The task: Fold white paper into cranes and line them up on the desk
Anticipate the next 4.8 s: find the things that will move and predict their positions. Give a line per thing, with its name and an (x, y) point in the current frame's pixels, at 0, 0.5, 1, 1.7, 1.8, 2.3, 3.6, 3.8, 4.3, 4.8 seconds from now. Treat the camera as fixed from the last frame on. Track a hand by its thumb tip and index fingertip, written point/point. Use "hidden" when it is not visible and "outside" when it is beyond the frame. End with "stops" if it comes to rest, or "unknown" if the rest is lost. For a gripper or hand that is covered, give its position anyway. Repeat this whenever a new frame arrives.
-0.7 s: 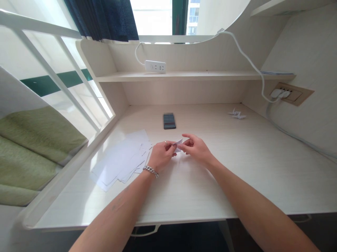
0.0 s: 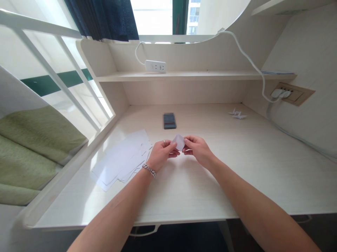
small folded white paper: (179, 143) (181, 146) (179, 147) (182, 151) (181, 151) (178, 144) (178, 145) (179, 143) (178, 146) (177, 147)
left hand: (180, 143)/(179, 147) (182, 144)/(181, 144) (179, 140)/(180, 145) (179, 149)/(180, 145) (179, 147)/(179, 145) (177, 145)/(174, 145) (176, 150)/(174, 145) (178, 144)/(175, 144) (174, 150)/(173, 147) (176, 150)/(178, 143)
right hand: (183, 139)/(181, 142) (183, 141)/(183, 144) (183, 143)/(181, 145) (180, 144)/(180, 143) (181, 143)/(181, 140) (176, 149)/(181, 144) (184, 144)/(180, 144) (183, 144)/(179, 144) (187, 142)/(182, 141) (185, 145)/(179, 144)

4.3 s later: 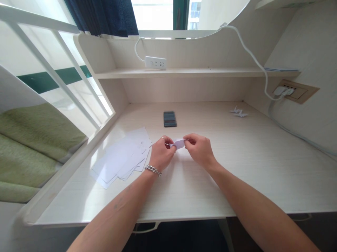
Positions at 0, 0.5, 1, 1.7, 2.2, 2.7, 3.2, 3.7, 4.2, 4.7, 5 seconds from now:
small folded white paper: (179, 144) (177, 145) (178, 147) (171, 144) (171, 145) (172, 145) (173, 144) (174, 146) (176, 147) (178, 144) (177, 147)
left hand: (174, 148)/(173, 146) (176, 149)/(178, 141) (176, 149)/(179, 145) (174, 144)/(175, 140) (174, 144)/(176, 139) (175, 143)/(176, 140) (177, 141)/(178, 146) (180, 142)/(180, 140) (182, 144)/(182, 141) (181, 144)/(183, 141) (180, 147)/(180, 141)
right hand: (187, 141)/(182, 139) (185, 143)/(179, 143) (185, 142)/(180, 141) (177, 145)/(179, 142) (177, 147)/(179, 142) (179, 150)/(179, 144) (177, 144)/(176, 141) (178, 147)/(176, 141) (177, 146)/(177, 142) (182, 142)/(178, 142) (181, 144)/(178, 143)

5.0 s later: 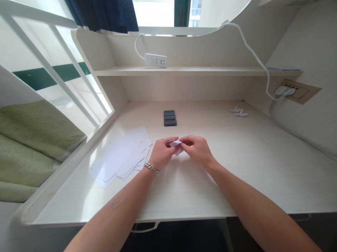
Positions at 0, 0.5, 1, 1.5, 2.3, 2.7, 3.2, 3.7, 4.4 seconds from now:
small folded white paper: (177, 146) (177, 146) (179, 148) (178, 146) (179, 145) (183, 141) (182, 144) (181, 143) (179, 146)
left hand: (181, 146)/(180, 140) (181, 144)/(179, 141) (178, 152)/(181, 153) (179, 146)/(181, 144) (183, 145)/(179, 138) (179, 139)/(181, 137) (181, 141)/(181, 139) (181, 141)/(178, 141) (182, 141)/(178, 142)

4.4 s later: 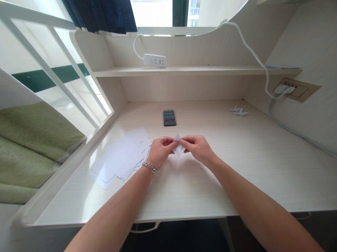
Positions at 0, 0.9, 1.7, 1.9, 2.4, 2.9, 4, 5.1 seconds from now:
small folded white paper: (179, 146) (182, 154) (181, 149) (178, 145) (179, 142) (179, 145) (180, 142) (177, 139)
left hand: (181, 141)/(177, 142) (184, 152)/(182, 152) (183, 146)/(180, 147) (181, 141)/(178, 143) (184, 151)/(179, 136) (177, 143)/(177, 141) (177, 143)/(174, 138) (179, 138)/(176, 137)
right hand: (179, 141)/(176, 142) (180, 143)/(182, 143) (180, 141)/(180, 142) (177, 147)/(181, 143) (180, 142)/(184, 139) (182, 142)/(181, 140) (180, 142)/(181, 139) (180, 141)/(179, 137)

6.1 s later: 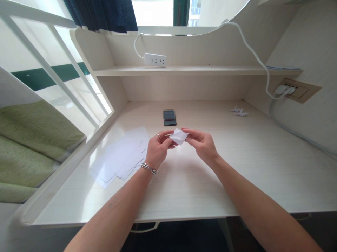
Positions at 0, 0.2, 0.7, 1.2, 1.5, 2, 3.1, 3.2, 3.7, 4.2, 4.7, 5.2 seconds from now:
small folded white paper: (179, 137) (179, 138) (178, 145) (178, 144) (177, 144) (177, 144) (178, 145) (177, 146) (177, 145) (176, 142) (174, 140) (175, 140)
left hand: (174, 139)/(174, 133) (176, 140)/(173, 136) (180, 145)/(177, 137) (179, 143)/(178, 139) (182, 142)/(178, 140) (178, 136)/(181, 140) (180, 143)/(179, 141) (180, 144)/(179, 141) (177, 146)/(178, 138) (175, 145)/(176, 135) (175, 144)/(173, 132) (175, 144)/(173, 132)
right hand: (185, 137)/(182, 132) (184, 135)/(183, 132) (181, 140)/(179, 139) (183, 140)/(179, 138) (182, 140)/(179, 140) (182, 139)/(181, 143) (182, 142)/(177, 141) (182, 143)/(177, 141) (184, 144)/(178, 142) (182, 143)/(180, 136) (178, 143)/(178, 147) (177, 143)/(178, 147)

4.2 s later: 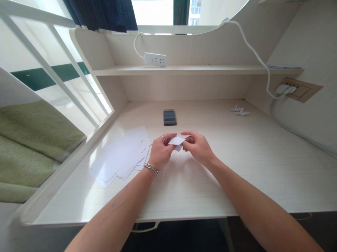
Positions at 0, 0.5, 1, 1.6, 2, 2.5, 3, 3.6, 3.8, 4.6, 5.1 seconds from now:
left hand: (175, 145)/(177, 135) (176, 144)/(173, 132) (175, 144)/(174, 132) (177, 142)/(173, 131) (178, 142)/(174, 131) (178, 142)/(173, 131) (176, 141)/(172, 132) (181, 140)/(182, 141) (183, 142)/(182, 145) (185, 148)/(183, 139) (185, 151)/(185, 138)
right hand: (182, 142)/(181, 136) (178, 143)/(179, 147) (178, 143)/(179, 147) (176, 142)/(179, 144) (176, 142)/(180, 144) (175, 146)/(179, 143) (178, 150)/(178, 140) (182, 139)/(179, 139) (180, 142)/(177, 141) (183, 139)/(180, 141) (184, 139)/(181, 141)

